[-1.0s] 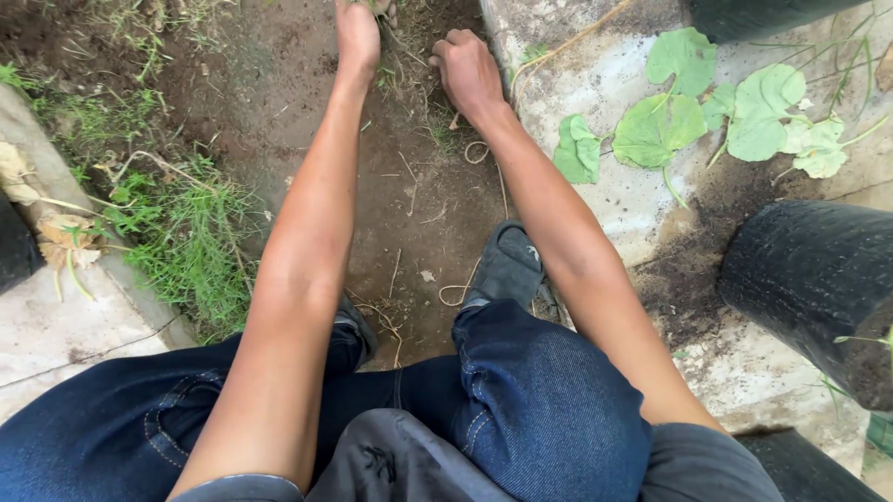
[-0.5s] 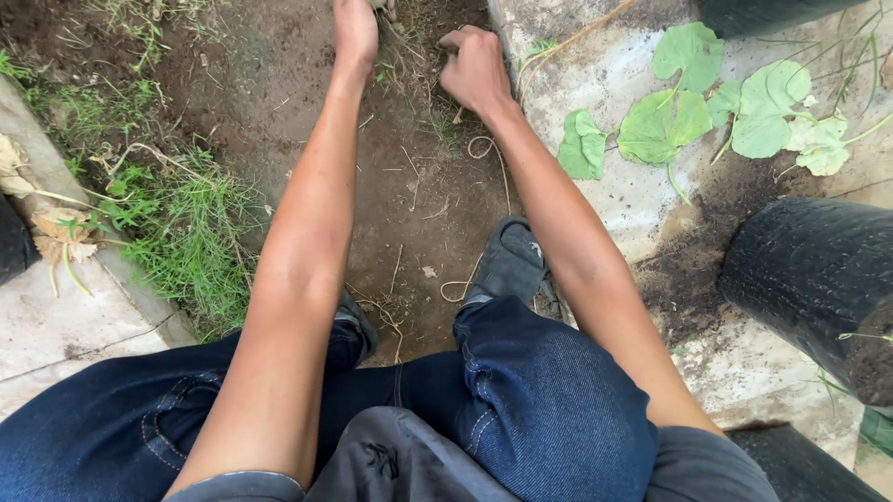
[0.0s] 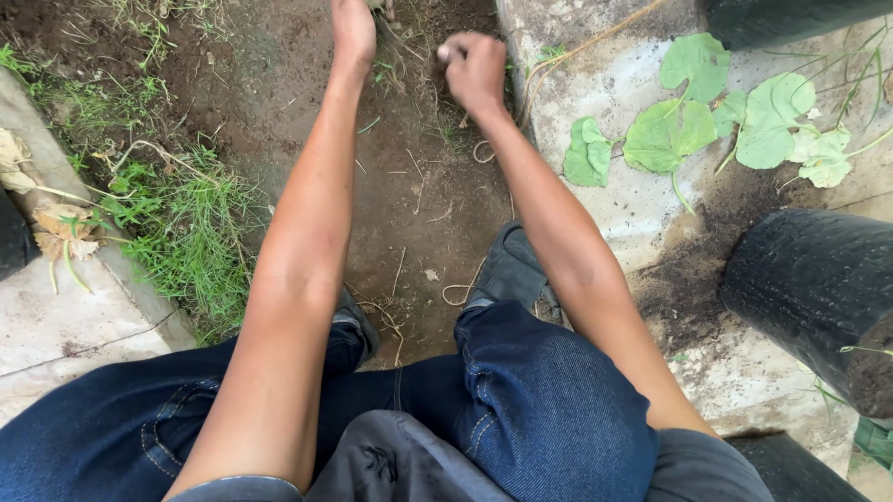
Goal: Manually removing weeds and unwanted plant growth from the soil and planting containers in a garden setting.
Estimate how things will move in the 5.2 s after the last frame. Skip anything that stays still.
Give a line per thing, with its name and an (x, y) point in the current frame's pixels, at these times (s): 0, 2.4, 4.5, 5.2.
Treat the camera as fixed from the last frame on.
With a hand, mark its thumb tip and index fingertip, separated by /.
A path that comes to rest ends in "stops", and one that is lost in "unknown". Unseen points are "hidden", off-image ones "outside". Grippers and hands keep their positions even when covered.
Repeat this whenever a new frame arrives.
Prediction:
bunch of grassy weeds with roots: (381, 17) (380, 22) outside outside
right hand: (451, 43)/(444, 43) (489, 44)/(481, 40) outside outside

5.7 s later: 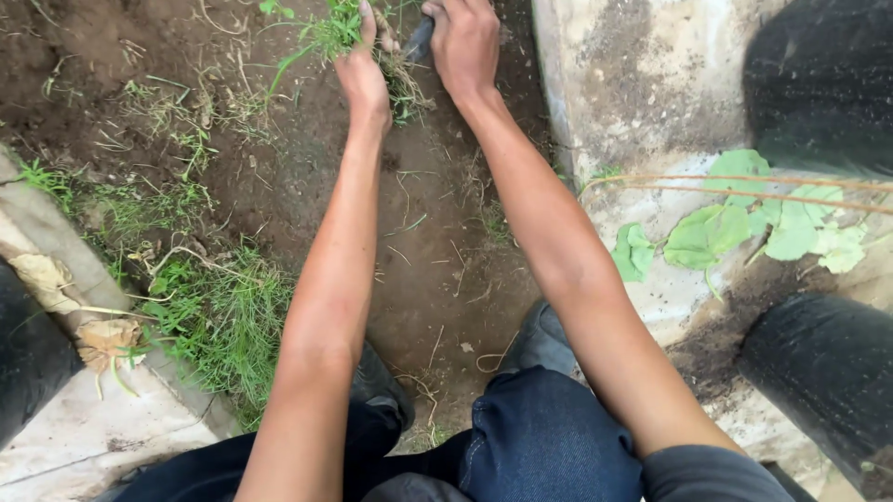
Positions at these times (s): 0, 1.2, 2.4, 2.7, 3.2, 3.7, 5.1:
bunch of grassy weeds with roots: (354, 36) (366, 21) hidden hidden hidden hidden hidden
right hand: (434, 4)/outside (496, 34)/(496, 31) unknown

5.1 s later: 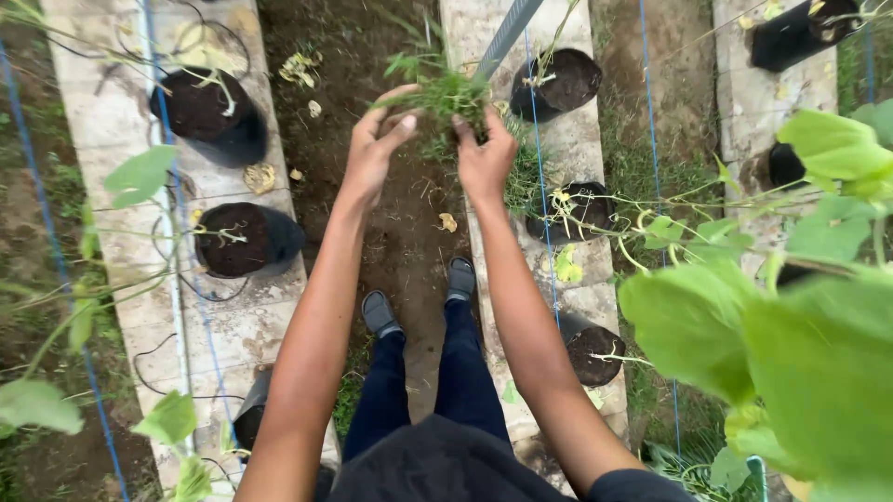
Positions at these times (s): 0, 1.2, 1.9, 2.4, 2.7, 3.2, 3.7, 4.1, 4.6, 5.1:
bunch of grassy weeds with roots: (446, 95) (508, 157) stops
left hand: (414, 122)/(412, 87) (499, 164)/(499, 156) (464, 169)/(468, 155) (398, 199)/(403, 177) (365, 225)/(372, 198) (368, 243)/(380, 217) (390, 209)/(402, 187) (415, 172)/(427, 149) (401, 121)/(414, 104) (331, 92)/(345, 80)
right hand: (459, 118)/(471, 96) (517, 169)/(527, 153) (496, 173)/(502, 155) (449, 205)/(453, 184) (437, 226)/(441, 202) (456, 235)/(461, 210) (497, 198)/(501, 172) (508, 151)/(509, 125) (479, 128)/(481, 106) (423, 108)/(427, 90)

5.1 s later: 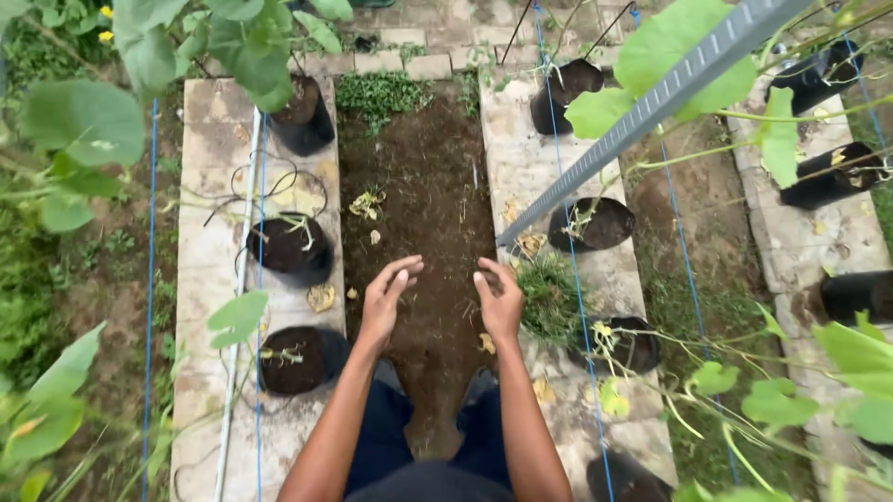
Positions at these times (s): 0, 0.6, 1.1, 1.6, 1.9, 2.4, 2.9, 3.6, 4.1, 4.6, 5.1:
bunch of grassy weeds with roots: (547, 289) (547, 289) (547, 289) (547, 289) (531, 287) (481, 261) (407, 210) (393, 82) outside outside outside
green plastic bucket of weeds: (544, 297) (544, 297) (544, 297) (541, 292) (528, 295) (479, 270) (415, 232) (403, 128) (453, 46) outside outside
left hand: (405, 271)/(417, 259) (463, 273)/(471, 267) (500, 280)/(501, 265) (515, 280)/(511, 266) (497, 284)/(493, 273) (446, 265)/(438, 255) (372, 238)/(359, 229) (343, 136)/(335, 134) (383, 75)/(380, 78) (370, 17)/(366, 38) outside
right hand: (478, 276)/(482, 261) (525, 285)/(529, 274) (550, 307)/(559, 301) (554, 300)/(575, 298) (549, 298)/(564, 298) (509, 279)/(517, 271) (464, 236)/(470, 223) (472, 123)/(476, 113) (520, 48)/(521, 39) outside outside

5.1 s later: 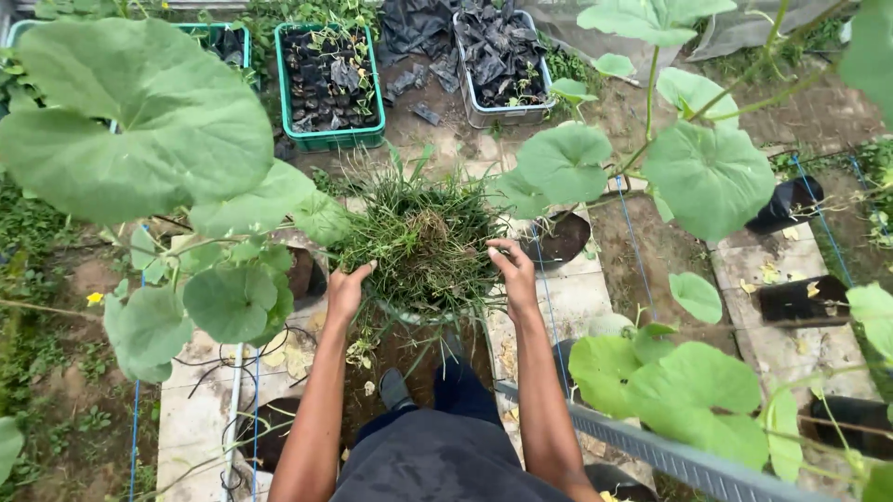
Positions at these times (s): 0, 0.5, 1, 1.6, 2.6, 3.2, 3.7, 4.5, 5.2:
bunch of grassy weeds with roots: (419, 231) (434, 162) (436, 134) (416, 150) (399, 165) hidden hidden hidden hidden
green plastic bucket of weeds: (426, 254) (436, 193) (439, 169) (420, 177) (404, 176) (405, 173) (399, 186) stops
left hand: (371, 261)/(363, 257) (390, 208)/(379, 204) (401, 191)/(383, 193) (391, 195)/(372, 202) (387, 183)/(376, 184) (373, 191)/(360, 179) (379, 202)/(369, 187) (388, 219)/(380, 204) (380, 239)/(374, 220)
right hand: (490, 252)/(487, 243) (486, 194)/(483, 185) (478, 168)/(478, 161) (451, 177)/(451, 171) (431, 170)/(429, 167) (421, 176)/(424, 168) (410, 186)/(411, 177) (400, 216)/(398, 211) (405, 233)/(402, 225)

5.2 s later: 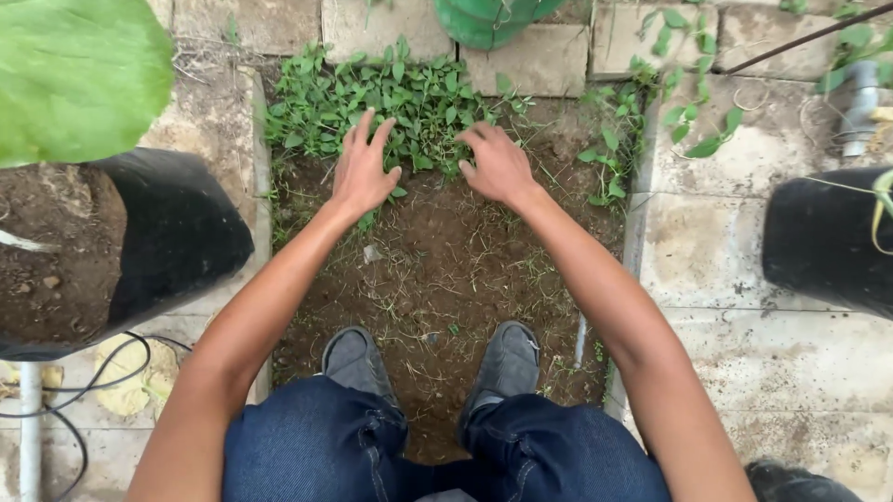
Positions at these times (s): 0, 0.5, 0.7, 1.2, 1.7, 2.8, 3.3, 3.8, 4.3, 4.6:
small broadleaf weed clump: (437, 142) (437, 142) (437, 142) (437, 142) (437, 142) (470, 142) (462, 133) (459, 133) (449, 98) (486, 61)
left hand: (397, 174)/(387, 119) (424, 165)/(397, 101) (427, 152)/(402, 108) (423, 148)/(415, 109) (448, 174)/(454, 115) (443, 156)/(450, 144) (451, 145)/(451, 142) (457, 138)/(456, 138) (451, 79)/(456, 95) (484, 44)/(488, 66)
right hand: (464, 169)/(459, 144) (430, 160)/(438, 114) (430, 161)/(442, 114) (454, 158)/(472, 113) (470, 162)/(475, 139) (457, 166)/(476, 118) (455, 180)/(474, 130) (452, 174)/(473, 131) (448, 150)/(456, 111) (484, 111)/(486, 74)

